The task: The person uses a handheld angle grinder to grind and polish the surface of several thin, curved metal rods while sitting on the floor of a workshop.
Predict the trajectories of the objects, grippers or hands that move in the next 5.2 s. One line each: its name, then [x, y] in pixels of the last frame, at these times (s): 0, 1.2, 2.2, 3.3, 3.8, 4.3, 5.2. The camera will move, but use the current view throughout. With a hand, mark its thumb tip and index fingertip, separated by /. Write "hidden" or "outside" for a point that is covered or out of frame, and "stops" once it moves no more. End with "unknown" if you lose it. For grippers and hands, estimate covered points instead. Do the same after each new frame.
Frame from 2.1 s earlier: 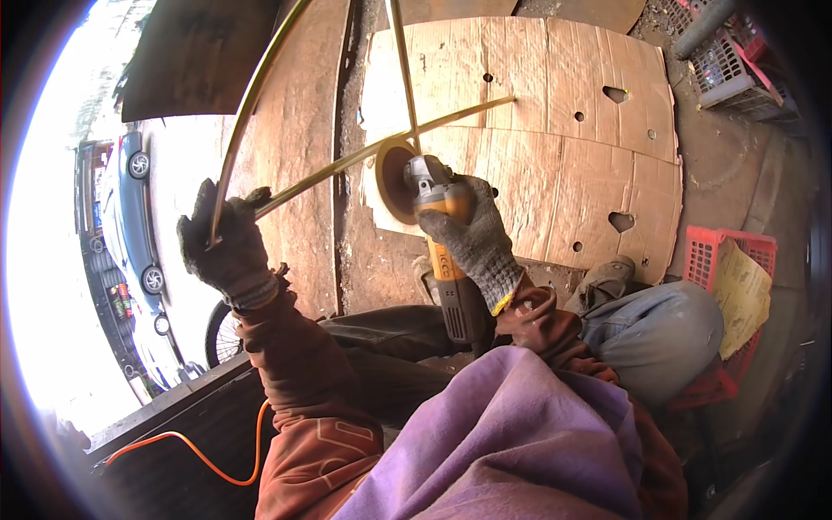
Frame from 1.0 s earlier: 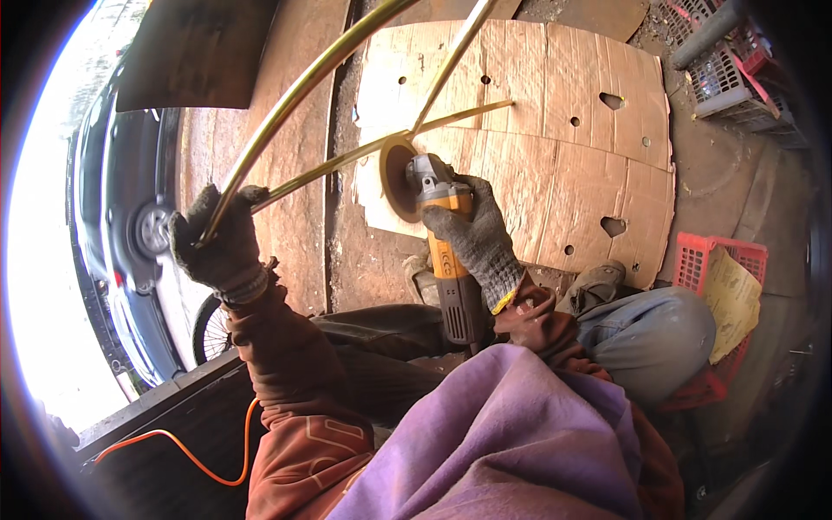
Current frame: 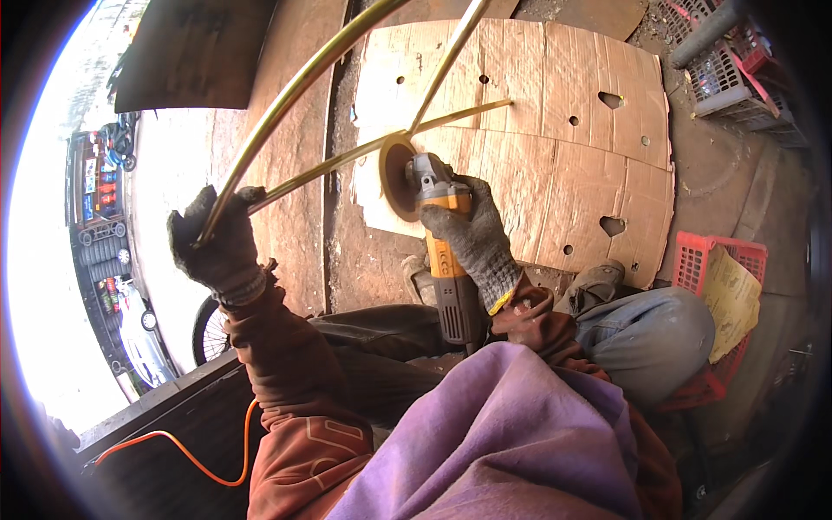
yellow and grey angle grinder: [442, 234] [417, 242] [434, 232] [402, 251] [418, 242] [426, 242] [415, 242]
frame of thin gold metal rods: [358, 152] [343, 155] [354, 153] [353, 154] [340, 161] [342, 161] [354, 153]
left hand: [171, 229]/[199, 201] [185, 205]/[207, 173] [185, 212]/[202, 181] [192, 213]/[204, 180] [188, 220]/[212, 184] [195, 218]/[214, 213] [199, 202]/[206, 201]
right hand: [423, 211]/[448, 186] [397, 226]/[426, 190] [419, 205]/[442, 183] [383, 244]/[409, 197] [399, 230]/[422, 187] [404, 227]/[429, 192] [393, 233]/[420, 186]

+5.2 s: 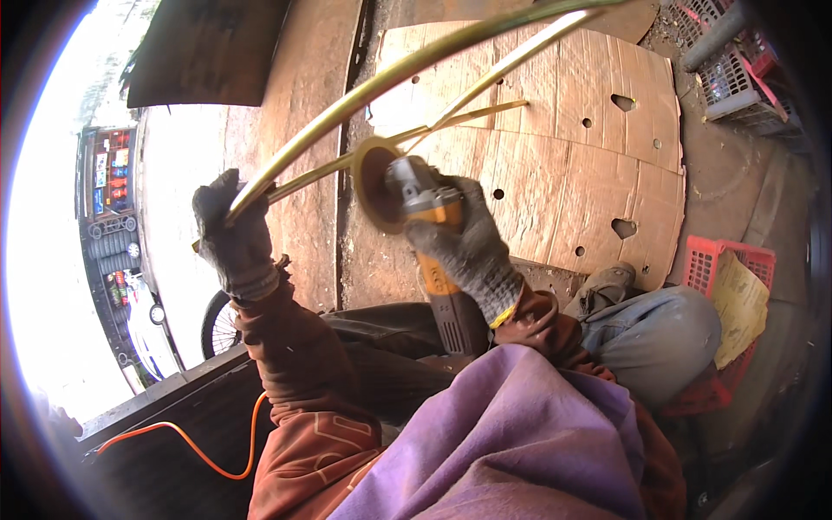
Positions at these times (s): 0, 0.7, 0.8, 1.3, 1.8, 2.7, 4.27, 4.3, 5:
yellow and grey angle grinder: [430, 239] [426, 243] [427, 241] [444, 230] [447, 228] [425, 302] [396, 291] [397, 290] [415, 275]
frame of thin gold metal rods: [370, 149] [368, 145] [370, 143] [373, 144] [377, 142] [398, 154] [324, 201] [326, 200] [336, 195]
left hand: [215, 195]/[221, 194] [210, 196]/[240, 195] [209, 195]/[239, 197] [208, 195]/[240, 196] [210, 195]/[241, 200] [163, 207]/[216, 203] [156, 232]/[201, 230] stops
right hand: [409, 229]/[435, 184] [408, 238]/[437, 186] [410, 236]/[439, 188] [426, 211]/[454, 182] [433, 206]/[456, 181] [392, 302]/[433, 225] [378, 291]/[402, 240] [379, 290]/[402, 239] [399, 261]/[420, 225]

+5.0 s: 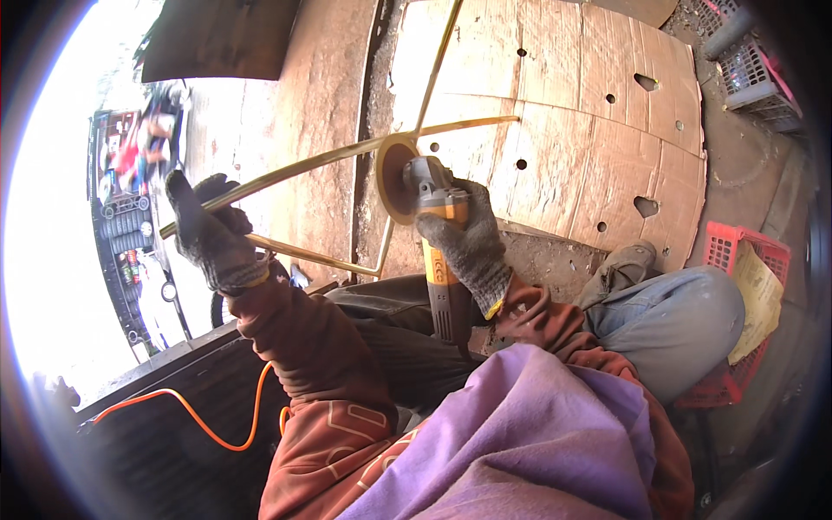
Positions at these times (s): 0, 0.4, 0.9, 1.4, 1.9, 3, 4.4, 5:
yellow and grey angle grinder: [437, 234] [426, 241] [436, 241] [446, 239] [445, 240] [452, 243] [434, 263] [442, 285]
frame of thin gold metal rods: [360, 147] [350, 154] [359, 146] [359, 152] [362, 155] [364, 163] [342, 178] [355, 159]
left hand: [172, 176]/[218, 181] [178, 178]/[210, 174] [189, 172]/[211, 161] [195, 178]/[223, 177] [204, 189]/[229, 177] [212, 195]/[224, 168] [225, 193]/[232, 166] [217, 208]/[233, 197]
right hand: [422, 217]/[444, 183] [408, 228]/[434, 187] [418, 223]/[440, 187] [433, 218]/[451, 192] [429, 220]/[449, 188] [438, 221]/[454, 197] [416, 255]/[441, 206] [415, 285]/[438, 222]

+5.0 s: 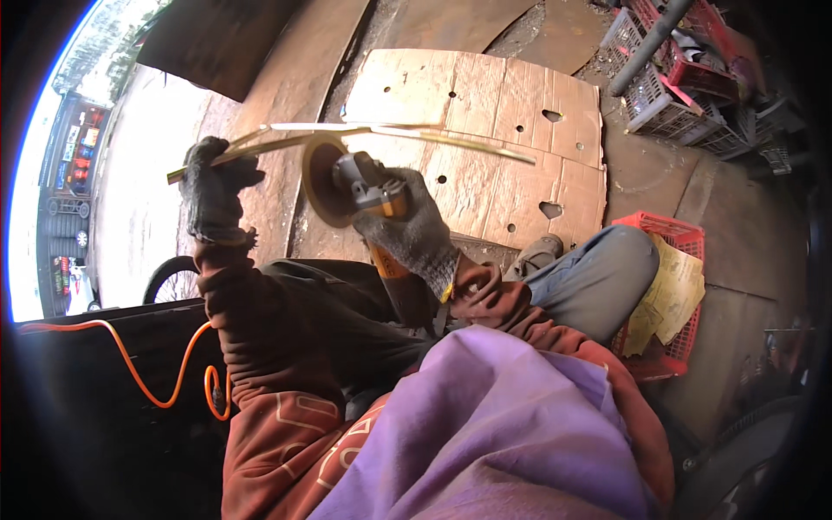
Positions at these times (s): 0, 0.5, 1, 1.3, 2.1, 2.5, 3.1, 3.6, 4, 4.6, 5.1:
yellow and grey angle grinder: [377, 227] [395, 217] [388, 200] [392, 197] [405, 190] [406, 189] [407, 186] [414, 183] [410, 182] [383, 204] [403, 193]
left hand: [216, 143]/[226, 144] [262, 163]/[266, 161] [262, 184]/[268, 182] [260, 187]/[267, 185] [263, 184]/[270, 181] [266, 184]/[272, 181] [269, 180]/[274, 179] [272, 178]/[279, 176] [271, 179]/[277, 175] [269, 180]/[287, 175] [271, 180]/[290, 176]
right hand: [356, 223]/[377, 180] [373, 213]/[396, 176] [366, 191]/[387, 167] [371, 184]/[392, 166] [388, 169]/[407, 162] [388, 166]/[408, 161] [391, 165]/[409, 159] [399, 162]/[415, 156] [394, 161]/[412, 156] [367, 192]/[389, 171] [386, 174]/[404, 166]

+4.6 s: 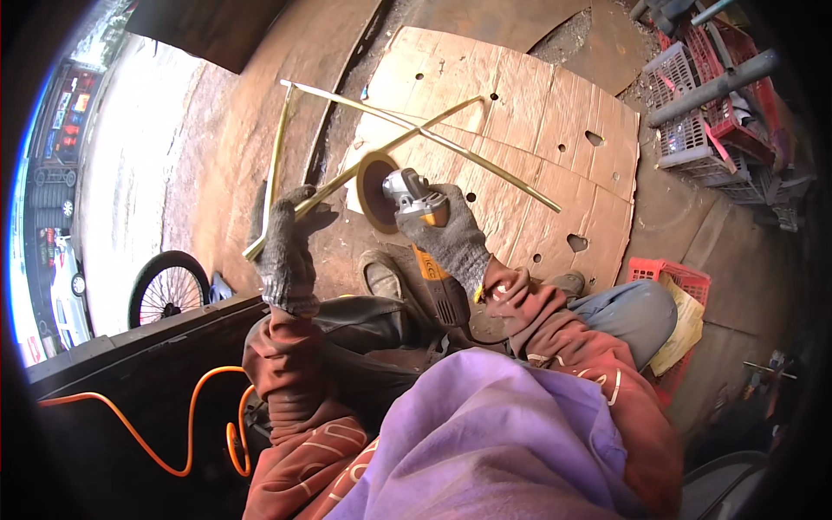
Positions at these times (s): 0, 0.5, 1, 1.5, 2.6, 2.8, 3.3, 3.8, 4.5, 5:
yellow and grey angle grinder: [419, 234] [440, 218] [443, 213] [430, 225] [403, 260] [411, 248] [397, 234] [407, 225] stops
frame of thin gold metal rods: [364, 162] [366, 162] [373, 158] [348, 167] [325, 160] [358, 151] [351, 146] [351, 146] [357, 145] [361, 144]
left hand: [282, 202]/[304, 191] [284, 203]/[307, 194] [286, 207]/[307, 194] [281, 199]/[301, 190] [200, 160]/[224, 133] [198, 168]/[224, 144] [191, 175]/[208, 149] [185, 177]/[204, 151] [189, 171]/[209, 141] [193, 168]/[210, 137]
right hand: [403, 221]/[426, 192] [423, 195]/[441, 183] [429, 181]/[446, 178] [415, 199]/[435, 183] [414, 237]/[421, 206] [393, 233]/[410, 203] [382, 225]/[400, 195] [397, 202]/[410, 189] [393, 208]/[408, 190] [396, 209]/[410, 191]

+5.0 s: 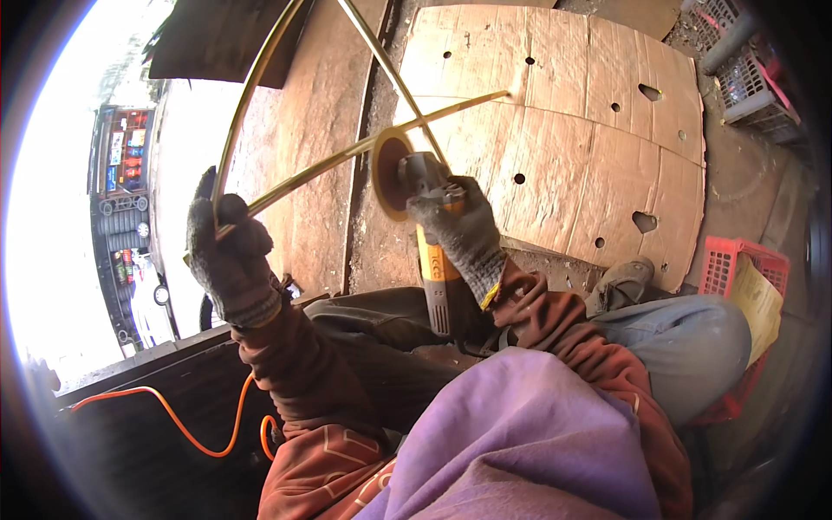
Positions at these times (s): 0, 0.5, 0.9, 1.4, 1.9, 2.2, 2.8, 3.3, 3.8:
yellow and grey angle grinder: [429, 226] [429, 224] [430, 221] [441, 215] [449, 216] [450, 217] [439, 229] [440, 223] [423, 236]
left hand: [197, 207]/[214, 174] [204, 207]/[217, 179] [202, 206]/[216, 176] [203, 199]/[218, 165] [203, 197]/[221, 170] [207, 197]/[230, 174] [210, 190]/[227, 170] stops
right hand: [413, 207]/[433, 185] [412, 198]/[428, 186] [424, 185]/[436, 176] [430, 181]/[438, 177] [436, 181]/[452, 179] [430, 185]/[449, 178] [415, 205]/[437, 187] [419, 198]/[439, 181] [401, 216]/[423, 186]

